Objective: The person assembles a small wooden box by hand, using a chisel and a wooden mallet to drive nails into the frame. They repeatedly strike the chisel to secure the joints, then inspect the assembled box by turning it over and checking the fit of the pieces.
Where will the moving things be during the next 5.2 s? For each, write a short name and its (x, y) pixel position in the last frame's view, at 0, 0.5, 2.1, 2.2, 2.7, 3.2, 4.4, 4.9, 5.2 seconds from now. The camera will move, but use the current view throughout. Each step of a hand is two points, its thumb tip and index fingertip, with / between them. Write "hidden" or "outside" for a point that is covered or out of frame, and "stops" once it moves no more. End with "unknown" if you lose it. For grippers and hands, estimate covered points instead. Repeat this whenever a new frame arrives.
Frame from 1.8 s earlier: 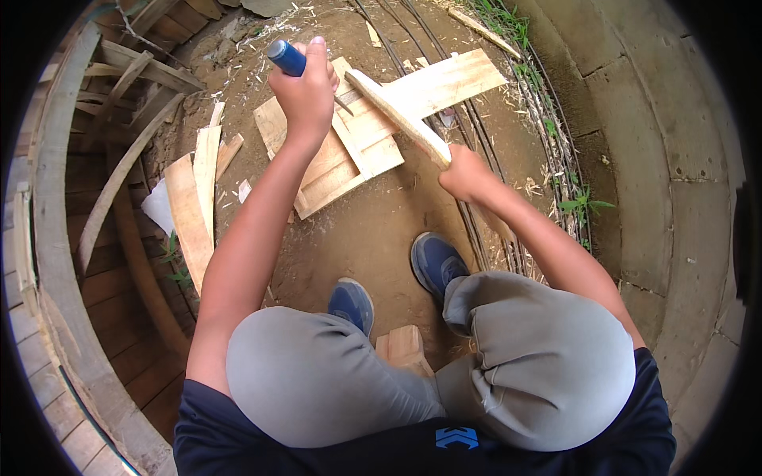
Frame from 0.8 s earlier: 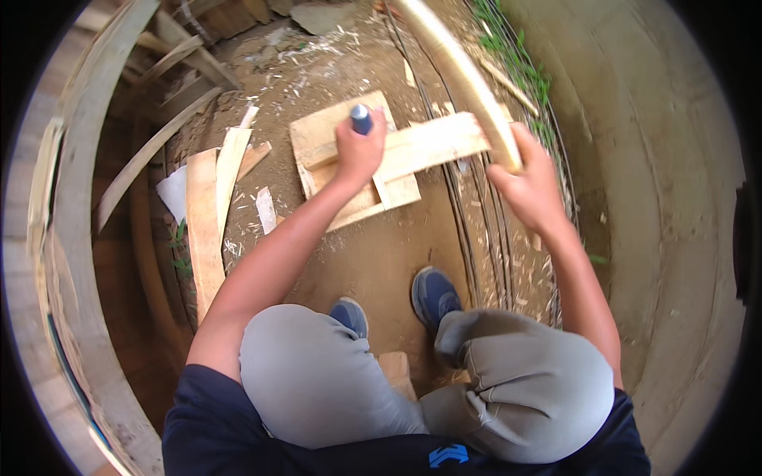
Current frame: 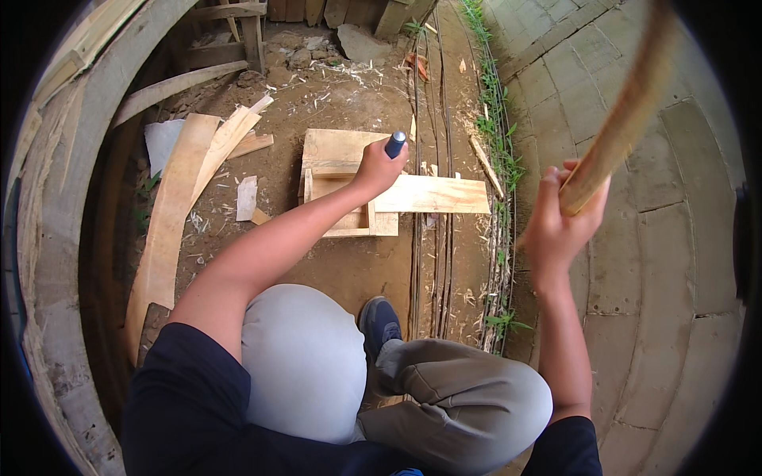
blue-handled chisel: (392, 150) (408, 157) (395, 148) (388, 142) (404, 149) (393, 151) (404, 158) (416, 161) (414, 161)
wooden stick mallet: (620, 125) (439, 165) (415, 213) (415, 215) (418, 214) (418, 215) (616, 187) (447, 176) (614, 187)
left hand: (406, 146)/(395, 160) (422, 153)/(413, 164) (413, 148)/(403, 163) (408, 134)/(400, 144) (428, 137)/(412, 152) (413, 143)/(400, 156) (419, 153)/(407, 165) (428, 158)/(417, 170) (424, 160)/(413, 171)
right hand: (543, 171)/(558, 167) (477, 244)/(476, 227) (427, 267)/(432, 259) (427, 267)/(433, 259) (429, 264)/(435, 254) (431, 263)/(433, 254) (523, 195)/(542, 187) (480, 258)/(485, 244) (532, 210)/(544, 204)

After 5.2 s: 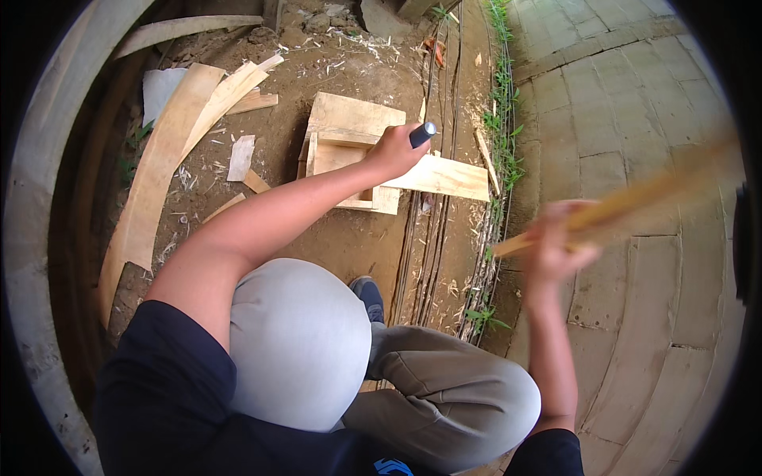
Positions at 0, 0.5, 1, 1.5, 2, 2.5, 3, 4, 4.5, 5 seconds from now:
blue-handled chisel: (417, 138) (415, 137) (413, 136) (420, 142) (401, 135) (402, 112) (410, 116) (403, 136) (411, 136) (412, 137)
wooden stick mallet: (625, 200) (434, 161) (579, 135) (454, 159) (452, 172) (396, 213) (402, 210) (479, 154) (540, 117) (655, 180)
left hand: (428, 139)/(414, 148) (438, 144)/(437, 140) (423, 137)/(411, 145) (433, 147)/(423, 152) (422, 137)/(403, 147) (421, 112)/(409, 121) (436, 113)/(418, 125) (422, 134)/(406, 146) (428, 134)/(414, 146) (425, 138)/(413, 147)
right hand: (542, 207)/(554, 203) (469, 245)/(478, 235) (526, 204)/(532, 200) (468, 247)/(476, 242) (434, 216)/(447, 208) (393, 229)/(388, 229) (401, 230)/(400, 224) (498, 234)/(509, 207) (527, 201)/(533, 199) (563, 183)/(571, 184)

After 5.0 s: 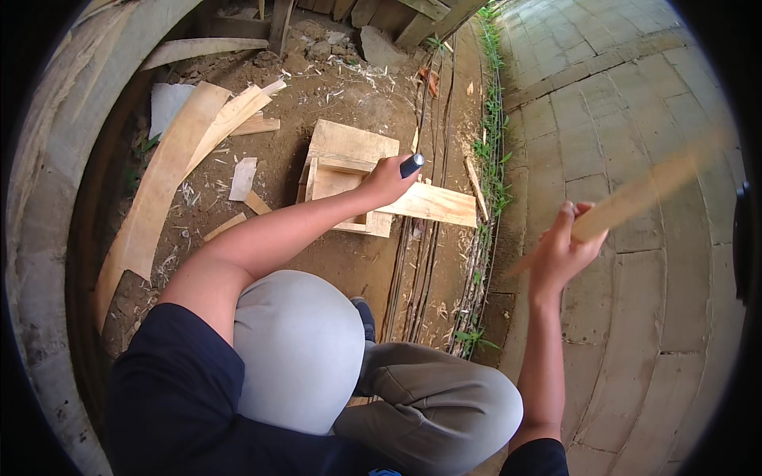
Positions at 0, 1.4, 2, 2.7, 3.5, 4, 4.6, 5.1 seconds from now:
blue-handled chisel: (407, 168) (410, 174) (385, 129) (392, 155) (391, 154) (395, 154) (391, 153) (391, 164)
wooden stick mallet: (631, 200) (507, 177) (399, 218) (401, 216) (401, 215) (401, 217) (401, 218) (501, 176)
left hand: (419, 168)/(408, 177) (422, 176)/(408, 183) (404, 124)/(396, 132) (413, 153)/(399, 165) (411, 152)/(397, 167) (415, 153)/(401, 167) (411, 154)/(396, 167) (408, 166)/(394, 177)
right hand: (544, 209)/(551, 210) (475, 243)/(485, 233) (404, 269)/(411, 264) (407, 270)/(412, 262) (408, 270)/(413, 262) (411, 272)/(414, 264) (412, 271)/(413, 264) (482, 231)/(495, 218)

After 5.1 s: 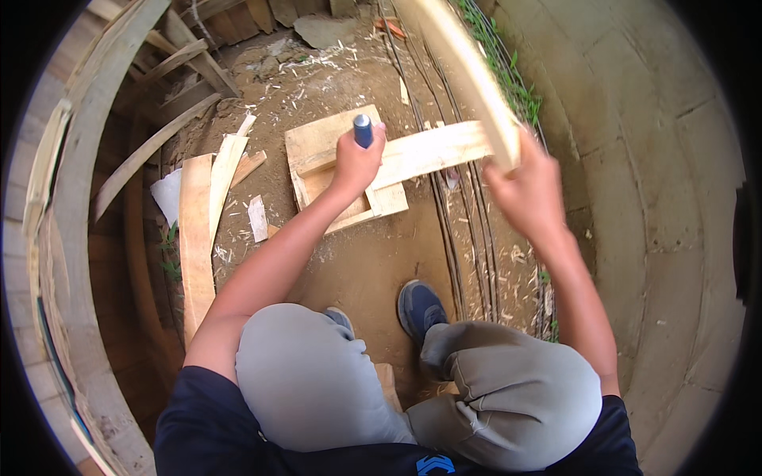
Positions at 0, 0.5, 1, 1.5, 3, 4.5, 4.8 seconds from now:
blue-handled chisel: (363, 136) (377, 135) (389, 130) (390, 136) (372, 136) (350, 133) (360, 134)
wooden stick mallet: (477, 81) (549, 16) (608, 58) (417, 94) (422, 185) (425, 152) (626, 21)
left hand: (382, 127)/(375, 147) (391, 126)/(383, 143) (399, 125)/(392, 141) (400, 123)/(394, 138) (391, 132)/(380, 152) (371, 124)/(365, 145) (376, 126)/(371, 146)
right hand: (490, 160)/(502, 136) (516, 102)/(535, 70) (503, 150)/(514, 131) (471, 181)/(484, 165) (447, 227)/(451, 215) (465, 206)/(469, 193) (545, 81)/(559, 43)

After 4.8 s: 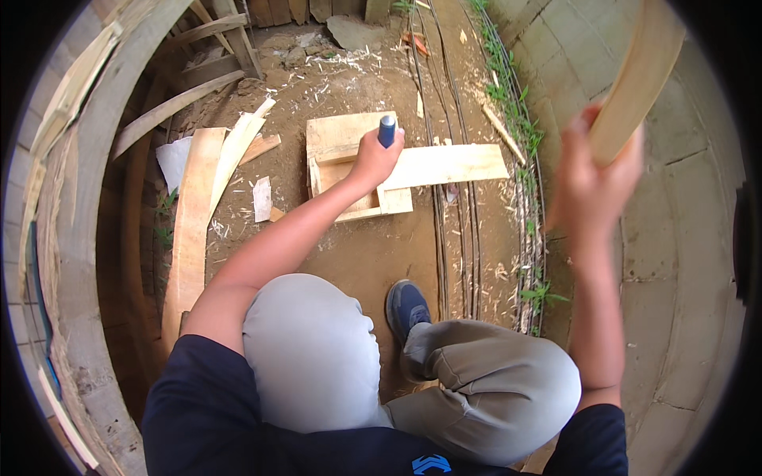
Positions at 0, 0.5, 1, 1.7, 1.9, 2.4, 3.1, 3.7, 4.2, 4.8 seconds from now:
blue-handled chisel: (386, 136) (403, 137) (406, 143) (401, 145) (414, 153) (405, 149) (381, 124) (400, 139) (388, 144) (393, 143)
wooden stick mallet: (632, 89) (476, 95) (432, 116) (532, 71) (442, 150) (552, 109) (417, 190) (421, 191) (420, 192) (615, 111)
left hand: (401, 132)/(393, 149) (416, 137)/(406, 150) (417, 144)/(408, 156) (415, 146)/(406, 157) (428, 151)/(419, 161) (417, 149)/(408, 156) (402, 122)/(394, 133) (427, 129)/(409, 147) (410, 137)/(397, 155) (411, 139)/(399, 157)
right hand: (563, 123)/(578, 97) (498, 197)/(508, 186) (503, 200)/(502, 191) (518, 171)/(526, 154) (494, 230)/(496, 217) (502, 186)/(519, 168) (441, 245)/(444, 236) (444, 241)/(444, 233) (441, 241)/(442, 232) (550, 155)/(564, 139)

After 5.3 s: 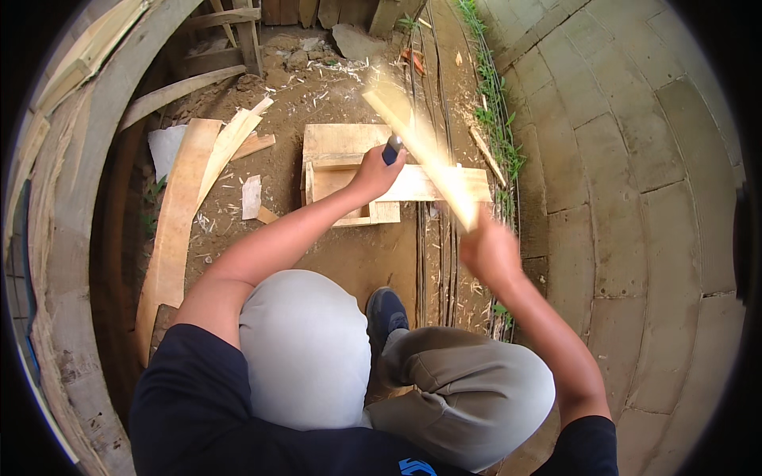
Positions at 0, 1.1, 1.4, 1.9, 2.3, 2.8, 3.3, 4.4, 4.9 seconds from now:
blue-handled chisel: (389, 154) (394, 163) (395, 166) (389, 164) (382, 160) (370, 133) (374, 144) (373, 167) (387, 171)
wooden stick mallet: (429, 157) (403, 173) (427, 168) (556, 138) (457, 141) (392, 202) (394, 194) (591, 126) (418, 180)
left hand: (402, 152)/(389, 166) (407, 162)/(398, 169) (405, 160)/(392, 172) (405, 165)/(393, 176) (398, 162)/(384, 173) (393, 127)/(382, 133) (398, 135)/(381, 148) (394, 164)/(382, 176) (404, 166)/(393, 178)
right hand: (482, 223)/(490, 211) (480, 226)/(481, 212) (475, 225)/(478, 207) (490, 207)/(498, 200) (451, 208)/(457, 197) (413, 250)/(413, 243) (414, 248)/(413, 241) (523, 181)/(539, 162) (478, 241)/(486, 234)

